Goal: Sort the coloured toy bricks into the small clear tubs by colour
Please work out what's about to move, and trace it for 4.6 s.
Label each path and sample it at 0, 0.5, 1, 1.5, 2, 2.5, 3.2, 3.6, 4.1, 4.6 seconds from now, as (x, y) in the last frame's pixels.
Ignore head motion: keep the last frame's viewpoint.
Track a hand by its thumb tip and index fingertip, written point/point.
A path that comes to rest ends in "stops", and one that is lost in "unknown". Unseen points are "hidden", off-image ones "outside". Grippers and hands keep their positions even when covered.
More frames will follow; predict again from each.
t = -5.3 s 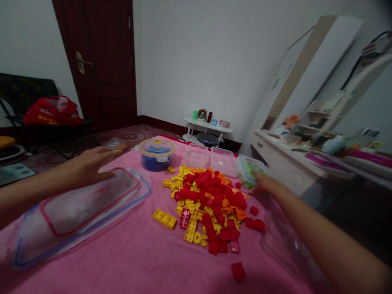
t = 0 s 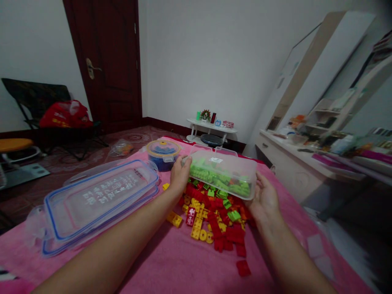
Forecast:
long clear plastic tub: (222, 175) (225, 169) (293, 152) (296, 183) (287, 171) (264, 171) (272, 175) stops
bunch of green toy bricks: (220, 181) (215, 189) (213, 182) stops
left hand: (191, 158)/(189, 157) (190, 148)/(189, 146) (192, 147)/(191, 143) (197, 154)/(198, 150) (197, 155)/(199, 151) (197, 158)/(198, 153) (197, 157)/(199, 152) (194, 154)/(197, 149) (193, 154)/(197, 150) (175, 154)/(177, 146)
right hand: (251, 173)/(244, 167) (255, 167)/(248, 165) (294, 155)/(296, 156) (301, 190)/(300, 191) (284, 178)/(284, 180) (255, 173)/(249, 165) unknown

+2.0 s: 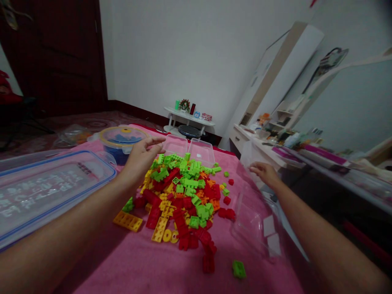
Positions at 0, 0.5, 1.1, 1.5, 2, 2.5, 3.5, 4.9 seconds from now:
long clear plastic tub: (254, 162) (235, 163) (242, 169) stops
round lid with yellow rim: (122, 136) (122, 136) (122, 136) (122, 136) (122, 136) (115, 132) (108, 109) outside
round clear tub: (121, 151) (121, 151) (121, 151) (121, 151) (121, 151) (121, 151) (121, 151) (125, 139)
bunch of blue toy bricks: (120, 154) (120, 154) (120, 154) (120, 154) (120, 154) (120, 154) (120, 154) (125, 138)
left hand: (164, 145)/(167, 141) (165, 148)/(167, 143) (164, 147)/(168, 142) (160, 144)/(165, 138) (159, 145)/(165, 139) (137, 144)/(141, 135) (54, 77)/(65, 71) (120, 129)/(118, 130)
right hand: (250, 168)/(250, 170) (226, 164)/(222, 157) unknown

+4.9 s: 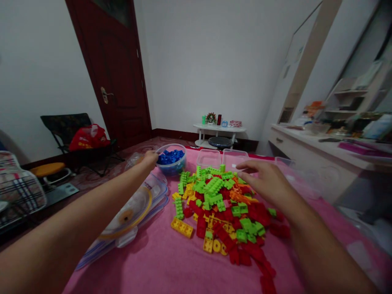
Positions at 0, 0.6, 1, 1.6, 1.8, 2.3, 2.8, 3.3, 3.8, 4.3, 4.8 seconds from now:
round clear tub: (171, 159) (241, 156) (236, 162) (228, 172) (226, 168) (221, 170) (225, 170) (234, 165) (228, 161) (226, 162) (218, 164)
bunch of blue toy bricks: (171, 158) (238, 157) (233, 164) (226, 175) (222, 181) (221, 184) (223, 193) (227, 195) (223, 196) stops
left hand: (166, 152)/(165, 152) (218, 147)/(221, 143) (234, 183)/(231, 183) (213, 163)/(211, 158) (211, 162)/(212, 160) (207, 164)/(207, 159) (215, 168)/(212, 159) (226, 186)/(218, 173) (223, 175)/(215, 161) (212, 165)/(212, 159) (206, 159)/(206, 158)
right hand: (239, 171)/(234, 168) (254, 154)/(255, 150) unknown

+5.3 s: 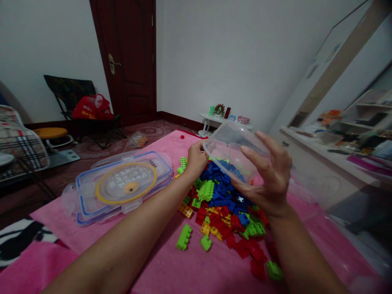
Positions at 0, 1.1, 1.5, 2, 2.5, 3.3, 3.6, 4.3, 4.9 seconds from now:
long clear plastic tub: (303, 187) (303, 187) (303, 187) (291, 176) (274, 175) (278, 176) stops
round clear tub: (233, 152) (187, 143) (191, 144) (192, 142) stops
left hand: (217, 144)/(217, 145) (181, 140)/(180, 141) (192, 138)/(184, 141) (218, 205)/(222, 192) (208, 205)/(217, 189) (207, 205)/(218, 190) (204, 204)/(220, 191) (206, 203)/(219, 187) (196, 150)/(199, 140)
right hand: (232, 172)/(242, 149) (290, 154)/(307, 131) (338, 142)/(350, 129) (289, 186)/(290, 176) (274, 181)/(273, 182) (268, 178)/(254, 173) (278, 181)/(259, 166) (219, 154)/(226, 163) (220, 156)/(226, 164)

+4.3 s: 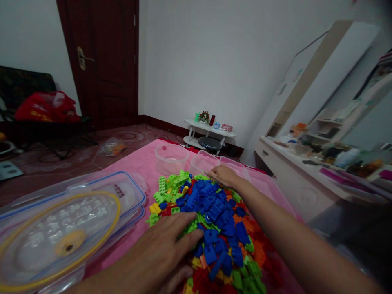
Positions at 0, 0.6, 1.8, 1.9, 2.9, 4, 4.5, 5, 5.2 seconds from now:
round lid with yellow rim: (62, 231) (62, 231) (62, 231) (62, 231) (62, 231) hidden (69, 227) (83, 206) (88, 198)
clear rectangular tub with white labels: hidden hidden outside outside (313, 267) stops
heap of mixed coloured toy bricks: (211, 230) (211, 230) (209, 239) (208, 237) (210, 234) (213, 237) stops
left hand: (187, 265)/(206, 233) (178, 168)/(181, 155) outside/(255, 250) outside/(253, 255) (218, 225)/(215, 197) unknown
right hand: (205, 172)/(212, 181) (206, 174)/(212, 182) outside/(337, 293) outside (216, 267)/(216, 223) outside outside outside outside

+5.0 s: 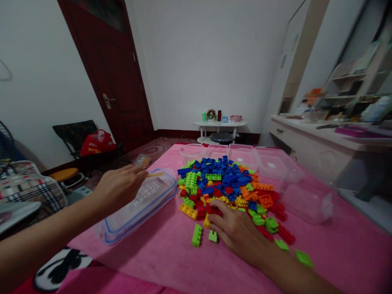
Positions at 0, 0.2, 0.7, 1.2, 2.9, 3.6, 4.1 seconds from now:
right hand: (214, 224)/(210, 224) (215, 224)/(212, 225) (225, 202)/(221, 198) (299, 202)/(289, 192) (224, 180)/(222, 170) (238, 184)/(241, 175) (224, 176)/(222, 168)

